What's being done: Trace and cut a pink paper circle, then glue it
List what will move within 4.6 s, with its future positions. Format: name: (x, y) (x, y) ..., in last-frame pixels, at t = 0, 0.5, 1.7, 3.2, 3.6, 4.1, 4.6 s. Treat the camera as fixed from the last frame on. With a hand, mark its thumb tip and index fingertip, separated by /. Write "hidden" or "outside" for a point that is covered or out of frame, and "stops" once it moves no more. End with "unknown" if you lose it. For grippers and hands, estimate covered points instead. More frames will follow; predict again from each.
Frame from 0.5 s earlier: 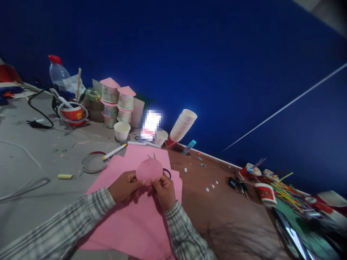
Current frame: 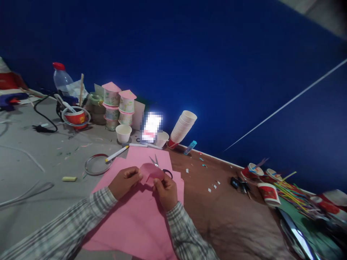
left hand: (144, 174)/(137, 180) (146, 177)/(140, 182) (147, 176)/(145, 180) (142, 175)/(146, 175) (144, 177)/(146, 182) (146, 178)/(144, 184) (148, 181)/(148, 182)

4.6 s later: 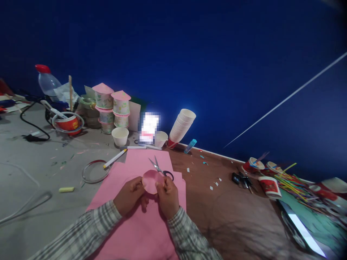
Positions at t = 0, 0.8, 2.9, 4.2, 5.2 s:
slit pink paper circle: (152, 181) (150, 182) (143, 177) (132, 165) (150, 186)
left hand: (149, 186)/(149, 187) (148, 186)/(148, 176) (145, 183)/(143, 193) (133, 172)/(128, 181) (147, 186)/(148, 198)
right hand: (157, 182)/(158, 185) (154, 185)/(151, 188) stops

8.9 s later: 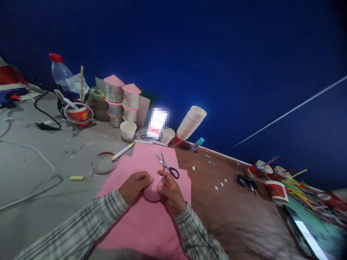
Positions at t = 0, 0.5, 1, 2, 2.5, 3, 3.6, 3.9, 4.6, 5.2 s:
slit pink paper circle: (153, 190) (155, 189) (155, 188) (154, 190) (152, 189) (156, 184) (159, 178) (159, 181) (158, 179) (157, 179)
left hand: (154, 179)/(147, 183) (156, 185)/(150, 189) (155, 181)/(149, 188) (155, 180)/(149, 187) (153, 178)/(149, 185) (153, 178)/(150, 185) (150, 178)/(153, 177) (146, 181)/(151, 183) (150, 178)/(154, 175) (143, 180)/(151, 179)
right hand: (158, 188)/(159, 172) (160, 183)/(163, 172) (162, 182)/(163, 173) (162, 182)/(162, 172) (155, 191)/(161, 170) (164, 187)/(164, 169) (165, 182)/(168, 182) (169, 178)/(169, 184) (169, 182)/(166, 183) (170, 182)/(162, 180)

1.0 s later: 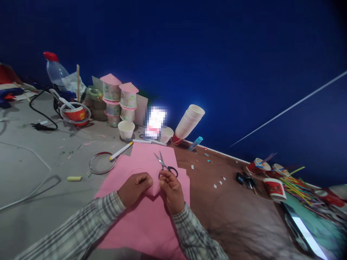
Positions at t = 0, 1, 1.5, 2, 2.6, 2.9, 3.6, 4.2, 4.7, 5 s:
slit pink paper circle: (153, 187) (153, 190) (150, 188) (154, 184) (157, 178) (158, 181) (157, 178) (155, 178) stops
left hand: (153, 181)/(148, 188) (153, 179)/(147, 187) (152, 177)/(147, 185) (151, 178)/(149, 185) (148, 178)/(151, 176) (145, 180)/(149, 182) (148, 178)/(152, 174) (141, 180)/(150, 179) (141, 178)/(148, 178) (141, 177)/(147, 178)
right hand: (160, 182)/(161, 172) (161, 181)/(161, 171) (153, 191)/(159, 169) (162, 187)/(163, 169) (164, 181)/(167, 181) (168, 177)/(167, 183) (168, 181)/(165, 182) (168, 182)/(161, 180) (168, 181)/(159, 179) (170, 181)/(164, 175)

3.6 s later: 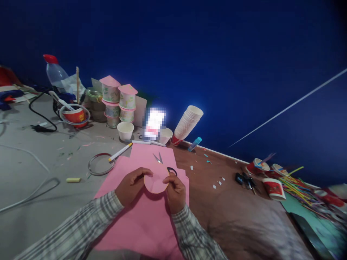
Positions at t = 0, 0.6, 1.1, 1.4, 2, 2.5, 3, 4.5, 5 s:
left hand: (147, 179)/(151, 175) (140, 181)/(149, 180) (140, 179)/(147, 179) (140, 178)/(146, 178) (140, 181)/(148, 177) (147, 180)/(149, 173) (151, 184)/(152, 170) (153, 186)/(157, 187) (155, 187)/(154, 177)
right hand: (167, 182)/(164, 183) (167, 182)/(160, 180) (167, 182)/(158, 179) (169, 182)/(163, 176) (170, 176)/(169, 170) (164, 180)/(169, 167) (164, 181)/(164, 172) (162, 181)/(159, 175) (167, 180)/(165, 180)

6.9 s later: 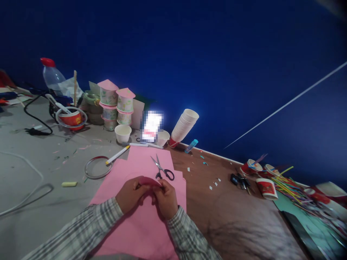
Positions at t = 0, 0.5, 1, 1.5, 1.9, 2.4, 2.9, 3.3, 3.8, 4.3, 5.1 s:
slit pink paper circle: (149, 183) (150, 183) (152, 183) (152, 182) (153, 183) (153, 199) (151, 206) (149, 204) (150, 192) stops
left hand: (150, 186)/(153, 185) (150, 185)/(152, 188) (150, 185)/(153, 186) (151, 187)/(151, 188) (149, 187)/(150, 189) (146, 191)/(152, 187) (146, 195)/(155, 195) (147, 190)/(155, 187) (148, 182)/(149, 177) (149, 185)/(150, 177) (150, 186)/(150, 178)
right hand: (153, 185)/(153, 189) (155, 184)/(151, 189) (152, 186)/(152, 189) (154, 184)/(151, 188) (155, 184)/(152, 189) (154, 190)/(154, 189) (162, 186)/(153, 180) (155, 192)/(154, 179) (155, 186)/(159, 176) (154, 188)/(156, 178) (154, 187)/(155, 178)

